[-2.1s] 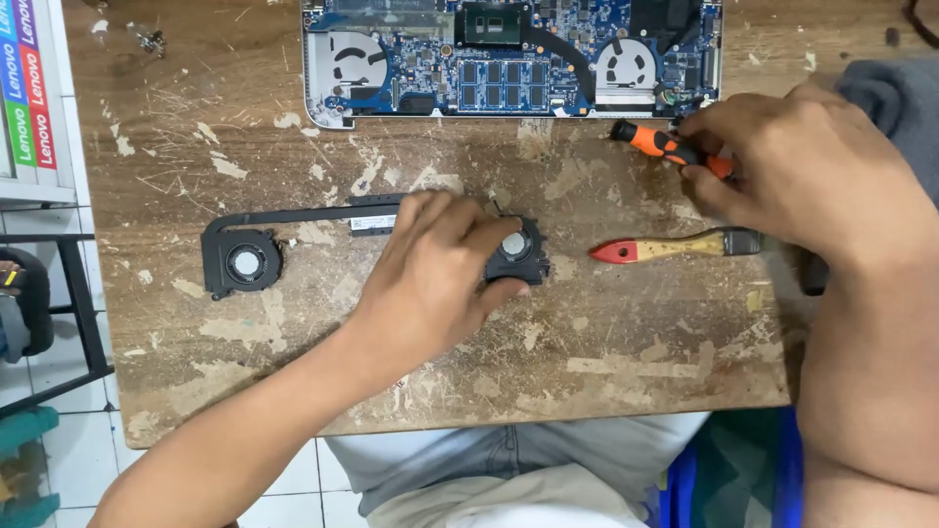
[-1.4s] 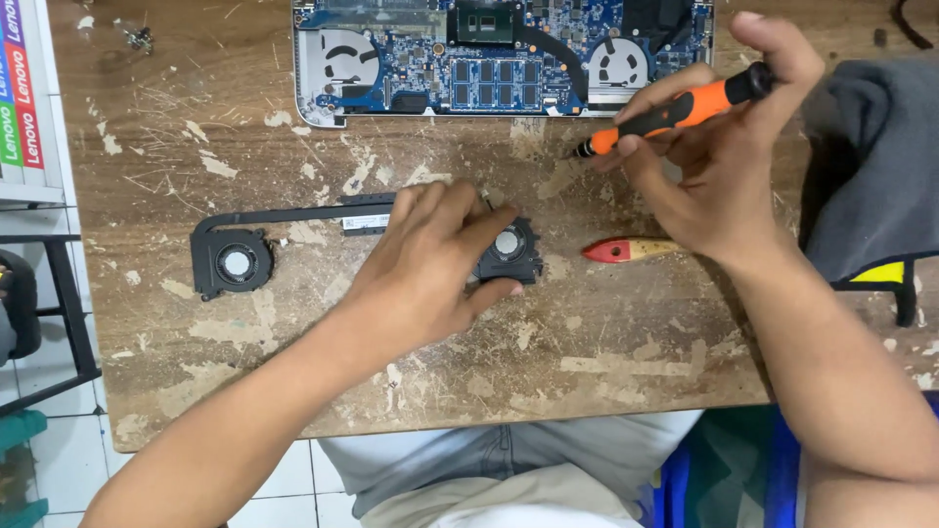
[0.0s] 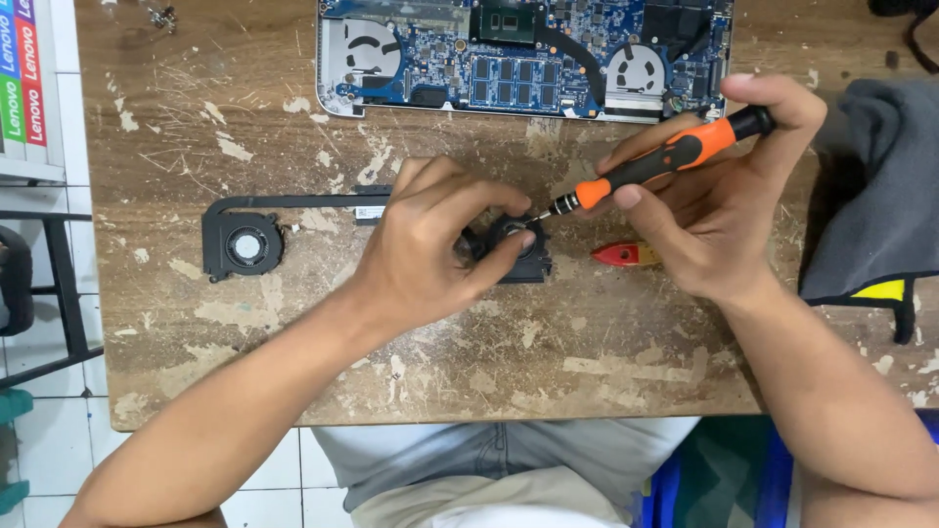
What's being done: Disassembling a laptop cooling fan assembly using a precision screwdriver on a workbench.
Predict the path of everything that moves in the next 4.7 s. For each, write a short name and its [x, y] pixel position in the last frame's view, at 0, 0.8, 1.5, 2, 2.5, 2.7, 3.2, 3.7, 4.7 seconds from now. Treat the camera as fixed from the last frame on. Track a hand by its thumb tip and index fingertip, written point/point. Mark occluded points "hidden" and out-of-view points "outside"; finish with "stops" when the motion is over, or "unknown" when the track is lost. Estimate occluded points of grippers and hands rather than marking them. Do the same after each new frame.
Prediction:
orange and black precision screwdriver: [663, 158] [657, 164] [648, 162] [645, 174] [634, 197] [620, 213] [621, 207] [623, 208] [672, 158]
left hand: [530, 234]/[524, 210] [525, 232]/[526, 223] [518, 232]/[524, 229] [516, 235]/[510, 213] [515, 238]/[510, 209] [518, 245]/[514, 207] [516, 241]/[508, 211] [518, 244]/[505, 213] [525, 289]/[518, 244]
right hand: [623, 189]/[723, 113] [620, 193]/[713, 118] [608, 194]/[697, 116] [605, 203]/[701, 133] [592, 225]/[668, 163] [590, 239]/[652, 186] [585, 232]/[654, 167] [584, 236]/[654, 172] [630, 182]/[751, 108]

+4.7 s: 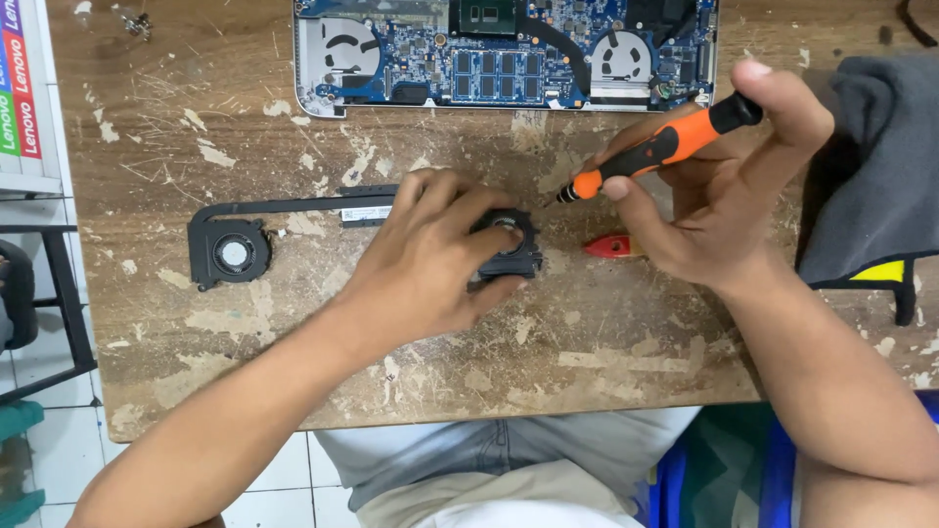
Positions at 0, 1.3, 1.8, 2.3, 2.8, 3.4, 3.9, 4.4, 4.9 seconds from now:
orange and black precision screwdriver: [656, 150] [593, 151] [586, 159] [568, 191] [550, 191] [549, 187] [543, 190] [548, 177] [542, 193]
left hand: [518, 286]/[509, 241] [516, 280]/[516, 247] [516, 277]/[517, 248] [517, 277]/[518, 250] [523, 281]/[531, 249] [518, 282]/[523, 254] stops
right hand: [615, 175]/[732, 96] [561, 182]/[639, 113] [556, 194]/[633, 127] [545, 222]/[577, 164] [543, 218]/[561, 173] [537, 217]/[562, 162] [525, 218]/[552, 161] [538, 212]/[567, 149] [534, 221]/[544, 172]

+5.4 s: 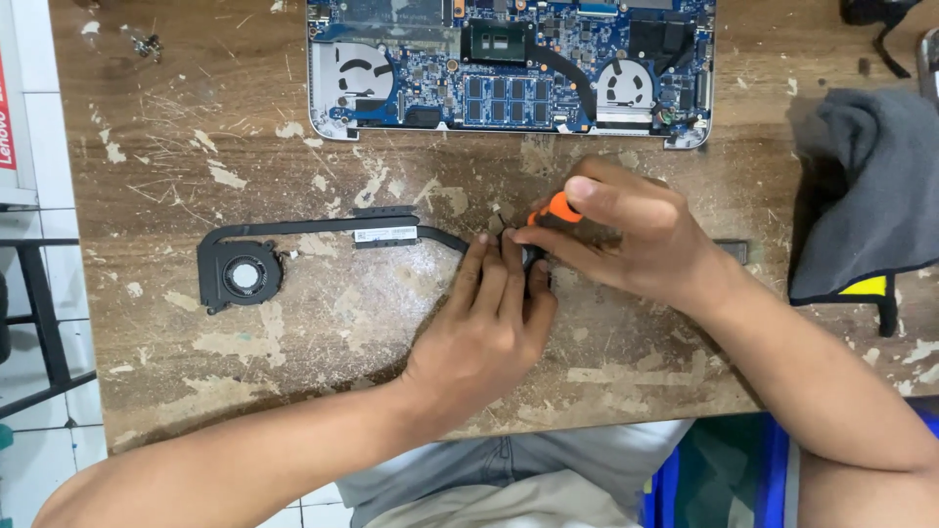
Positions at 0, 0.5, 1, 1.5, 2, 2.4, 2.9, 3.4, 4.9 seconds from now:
orange and black precision screwdriver: [559, 208] [555, 216] [559, 211] [546, 228] [546, 225] [548, 227] [539, 231] [545, 223] [565, 213]
right hand: [532, 238]/[574, 185] [538, 245]/[529, 199] [543, 234]/[558, 228] [521, 242]/[543, 223] [521, 250]/[540, 223] [533, 242]/[546, 227] [530, 243]/[537, 232] [532, 244]/[553, 211] [543, 237]/[587, 194]

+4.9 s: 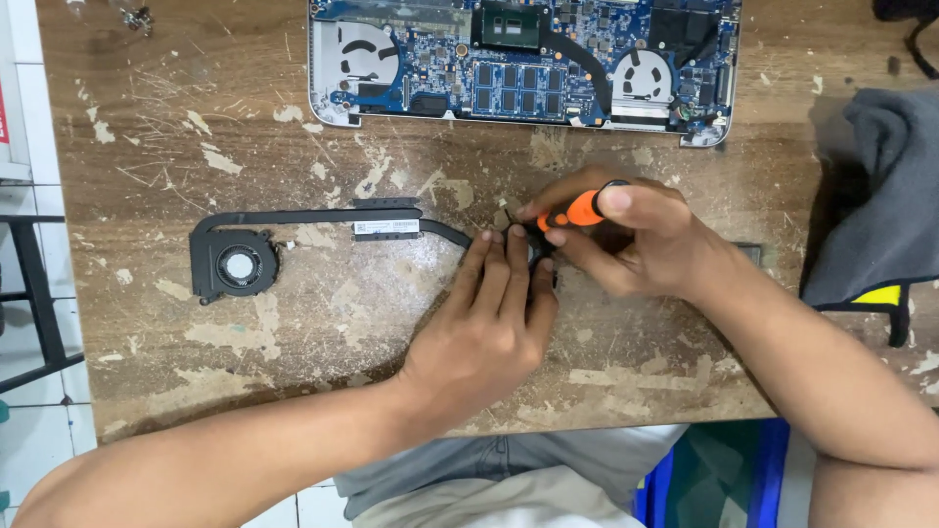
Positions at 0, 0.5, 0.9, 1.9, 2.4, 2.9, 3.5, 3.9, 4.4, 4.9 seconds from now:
orange and black precision screwdriver: [580, 211] [577, 211] [573, 217] [565, 217] [558, 222] [565, 216] [609, 183] [678, 113] [665, 112] [683, 118]
left hand: [540, 298]/[540, 269] [539, 299]/[540, 270] [537, 298]/[540, 269] [541, 299]/[541, 268] [537, 299]/[543, 267] [535, 295]/[542, 269] [537, 291]/[542, 271] [541, 284]/[543, 272] [540, 284]/[541, 273] [570, 308]/[550, 257]
right hand: [553, 235]/[607, 194] [555, 244]/[604, 199] [550, 243]/[590, 210] [544, 237]/[587, 208] [542, 239]/[565, 220] [541, 242]/[578, 202] [569, 203]/[670, 162] [621, 129]/[785, 61] [610, 134]/[751, 68] [627, 137]/[797, 76]

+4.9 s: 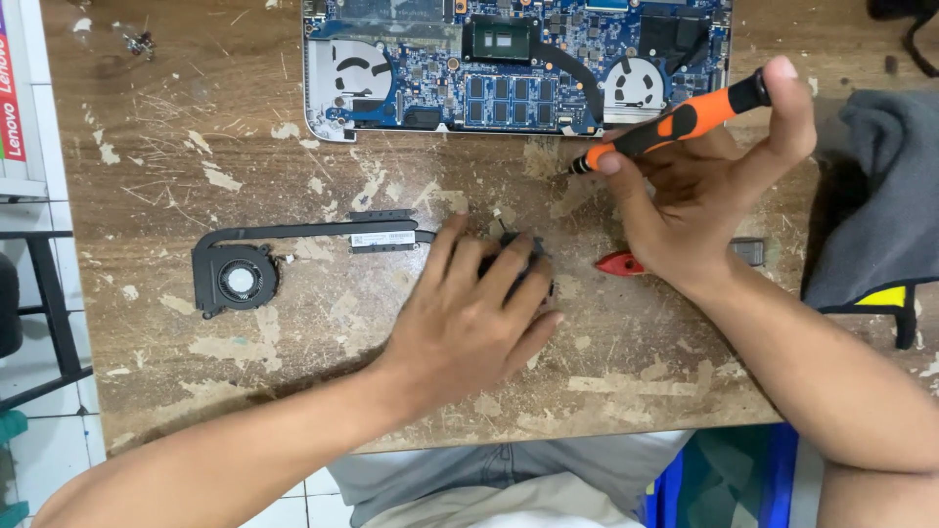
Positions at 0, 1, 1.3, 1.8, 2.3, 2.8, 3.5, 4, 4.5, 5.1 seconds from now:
orange and black precision screwdriver: [669, 128] [640, 167] [649, 160] [659, 189] [656, 181] [649, 183] [652, 185] [650, 187] [649, 189] [636, 204]
left hand: [565, 317]/[544, 266] [534, 247]/[532, 229] [536, 246]/[536, 228] [533, 243]/[533, 228] [535, 246]/[536, 225] [521, 243]/[533, 227] [523, 244]/[526, 228] [532, 246]/[531, 244] [524, 245]/[527, 240] [520, 248]/[521, 253]
right hand: [616, 146]/[777, 85] [580, 197]/[732, 105] [592, 190]/[747, 96] [593, 214]/[776, 153] [596, 208]/[780, 138] [591, 212]/[773, 135] [590, 213]/[770, 144] [590, 216]/[770, 149] [587, 220]/[763, 150] [574, 231]/[734, 173]

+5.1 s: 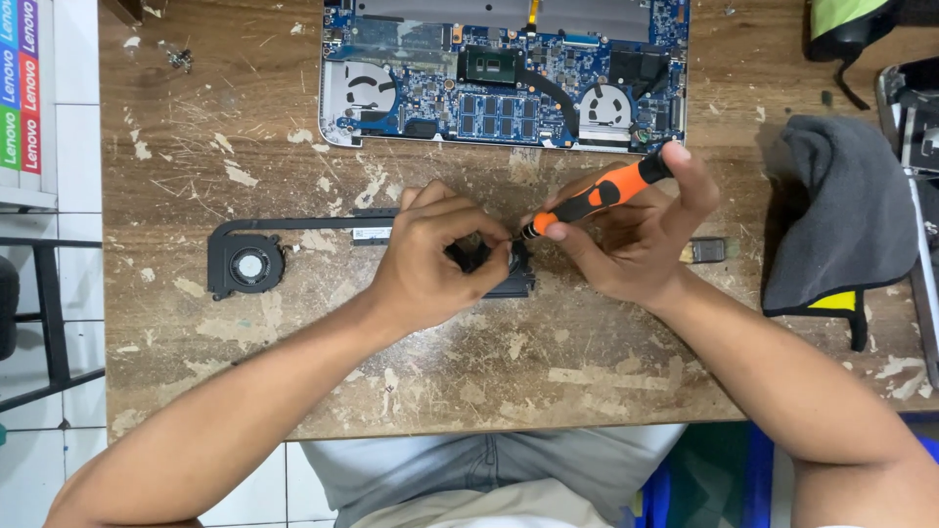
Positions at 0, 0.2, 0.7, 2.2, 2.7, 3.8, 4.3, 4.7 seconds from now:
orange and black precision screwdriver: [599, 195] [601, 198] [594, 202] [548, 213] [544, 204] [537, 224] [528, 231] [529, 233]
right hand: [551, 225]/[669, 161] [553, 226]/[669, 169] [552, 229]/[662, 176] [519, 251]/[596, 155] [514, 234]/[592, 146] [508, 251]/[583, 185] [506, 255]/[570, 203] [504, 259]/[563, 211]

